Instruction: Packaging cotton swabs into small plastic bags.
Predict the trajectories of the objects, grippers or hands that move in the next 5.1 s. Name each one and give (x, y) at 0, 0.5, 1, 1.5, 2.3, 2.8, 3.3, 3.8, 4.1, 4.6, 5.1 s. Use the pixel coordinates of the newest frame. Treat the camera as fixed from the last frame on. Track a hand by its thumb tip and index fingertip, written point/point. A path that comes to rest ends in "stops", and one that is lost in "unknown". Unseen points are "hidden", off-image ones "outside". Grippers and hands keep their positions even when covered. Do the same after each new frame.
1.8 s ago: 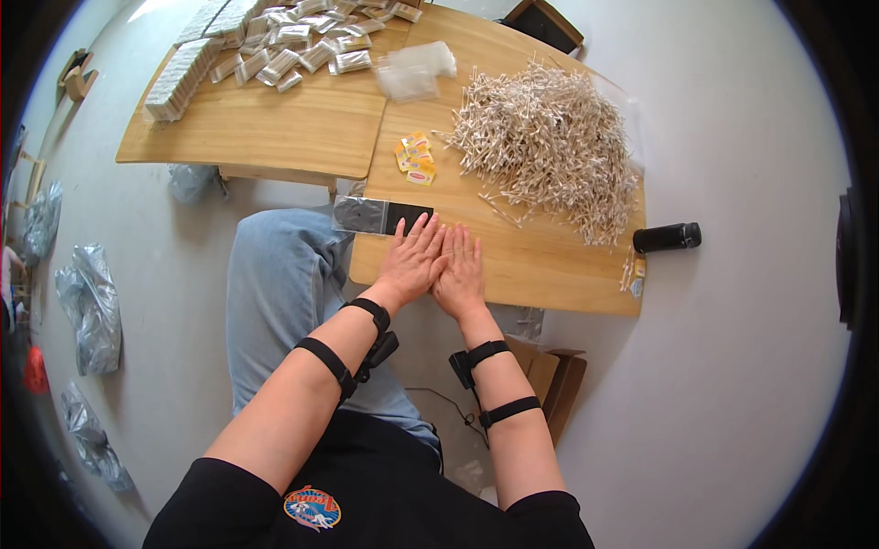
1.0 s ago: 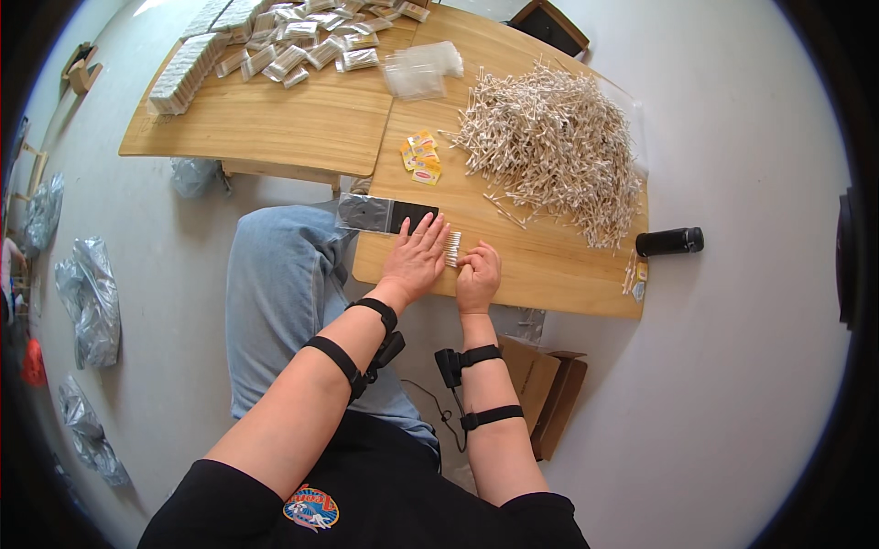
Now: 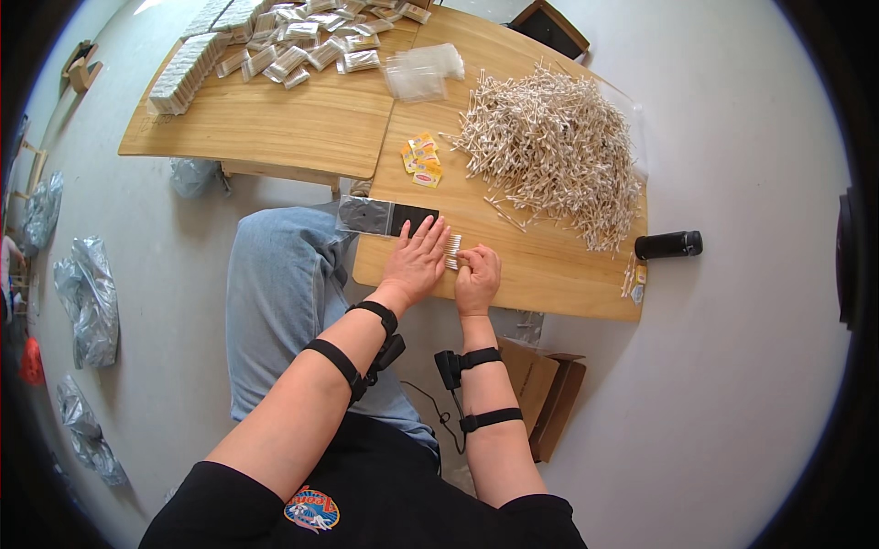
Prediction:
row of cotton swabs: (452, 251) (453, 251) (453, 252) (451, 252) hidden hidden (430, 230) (410, 223) (398, 219) (387, 218) hidden
right hand: (467, 263)/(462, 257) (469, 264)/(462, 253) (468, 263)/(463, 248) (463, 256)/(461, 243) (446, 265)/(455, 237) (449, 263)/(460, 234) (438, 246)/(452, 217) unknown

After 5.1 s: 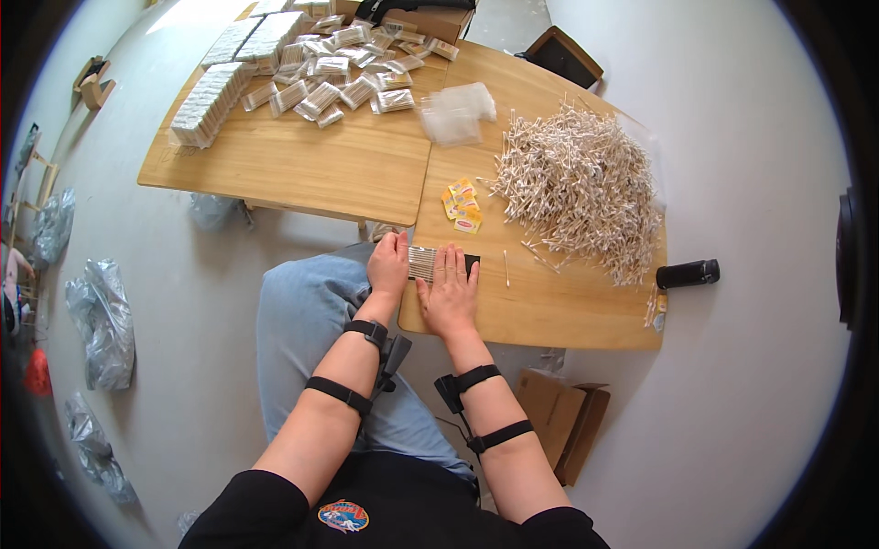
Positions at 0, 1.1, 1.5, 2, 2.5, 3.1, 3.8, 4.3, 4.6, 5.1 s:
yellow paper label: hidden (468, 217) (487, 229) (457, 263) (440, 252) (444, 267) (428, 264) hidden hidden hidden
left hand: (408, 234)/(400, 244) (418, 246)/(401, 241) (433, 255)/(403, 233) (428, 252)/(402, 231) (413, 249)/(397, 232) (423, 251)/(397, 229) (423, 251)/(400, 228) (425, 252)/(398, 229) (417, 251)/(395, 226) (430, 258)/(420, 234)

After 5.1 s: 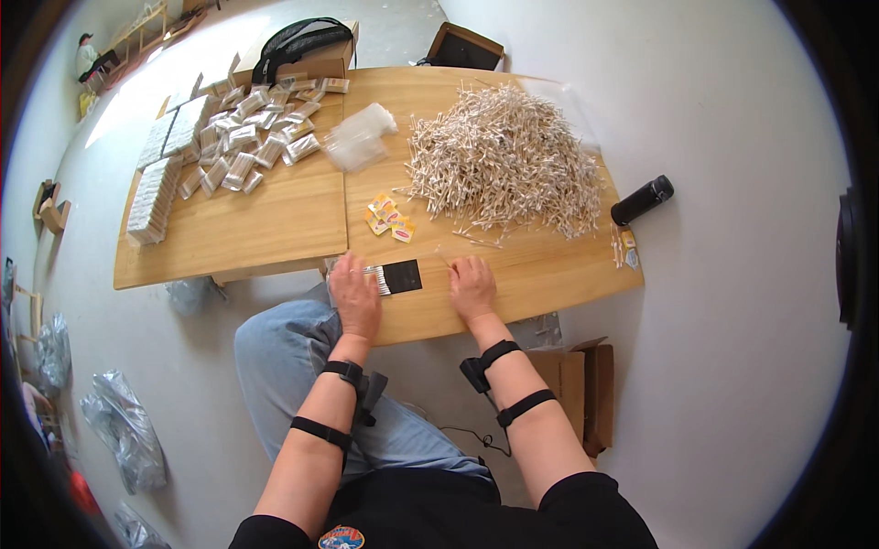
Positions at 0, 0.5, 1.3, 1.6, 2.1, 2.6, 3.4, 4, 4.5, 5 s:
bunch of cotton swabs: hidden (471, 247) (441, 271) (442, 273) (441, 274) (442, 281) stops
left hand: (373, 276)/(357, 258) (432, 297)/(422, 272) (439, 301)/(437, 273) stops
right hand: (452, 273)/(460, 264) (478, 255)/(485, 239) (460, 278)/(459, 266) (458, 279)/(459, 274) (457, 286)/(457, 283) (448, 251)/(439, 242) (458, 259)/(461, 242) (452, 266)/(449, 255) (466, 240)/(472, 221) (461, 267)/(456, 261)

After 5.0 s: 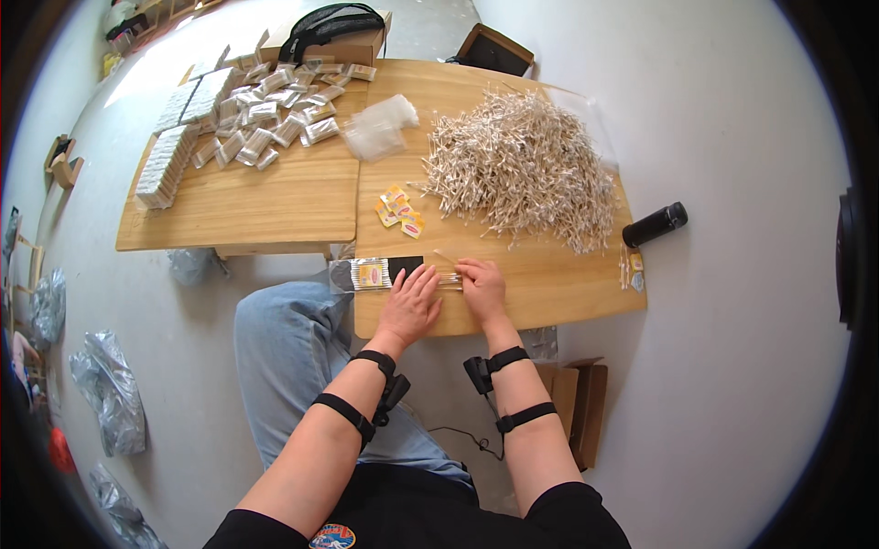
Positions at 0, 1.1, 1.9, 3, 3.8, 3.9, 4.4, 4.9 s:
right hand: (469, 269)/(465, 262) (470, 262)/(473, 246) (477, 261)/(478, 254) (468, 262)/(469, 259) (471, 262)/(473, 260) (470, 259)/(473, 258) (466, 263)/(463, 260) (471, 249)/(473, 244)

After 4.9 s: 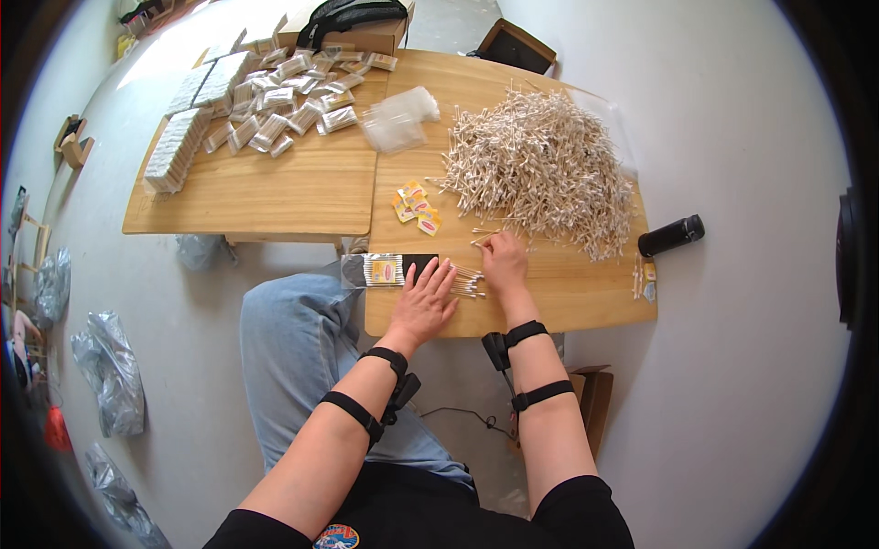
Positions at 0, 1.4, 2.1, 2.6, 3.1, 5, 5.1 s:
right hand: (485, 248)/(487, 243) (463, 295)/(486, 261) (462, 294)/(473, 261) (460, 296)/(479, 262) (458, 290)/(467, 260) (482, 293)/(474, 286) (481, 293)/(473, 287)

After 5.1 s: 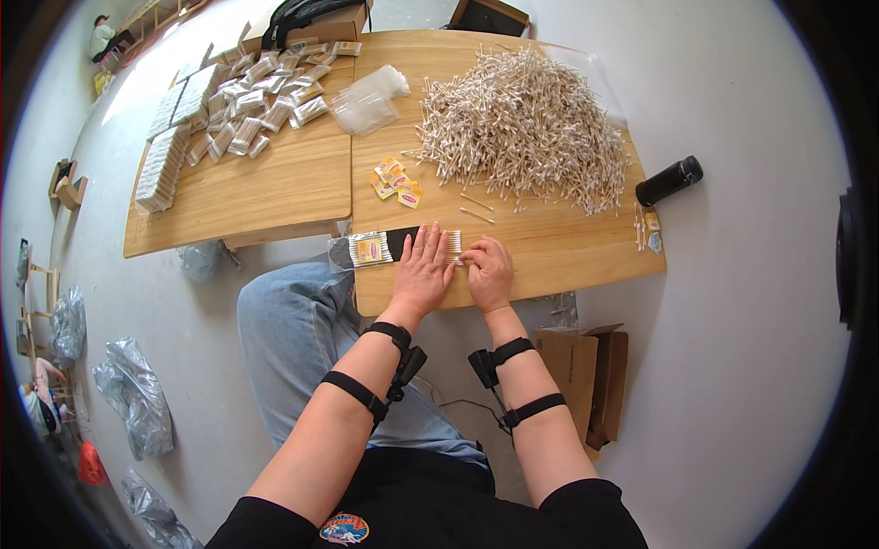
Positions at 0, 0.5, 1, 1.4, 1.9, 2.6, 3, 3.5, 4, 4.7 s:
bunch of cotton swabs: (452, 246) (453, 246) (453, 247) (453, 247) (453, 247) (451, 246) (453, 245) (437, 244) (422, 243) (396, 245)
right hand: (474, 261)/(465, 256) (475, 260)/(465, 252) (472, 260)/(464, 247) (472, 261)/(464, 248) (470, 256)/(464, 245) (459, 256)/(462, 236) (455, 245)/(463, 221) (451, 260)/(454, 229) (439, 252)/(441, 221) (407, 256)/(408, 224)

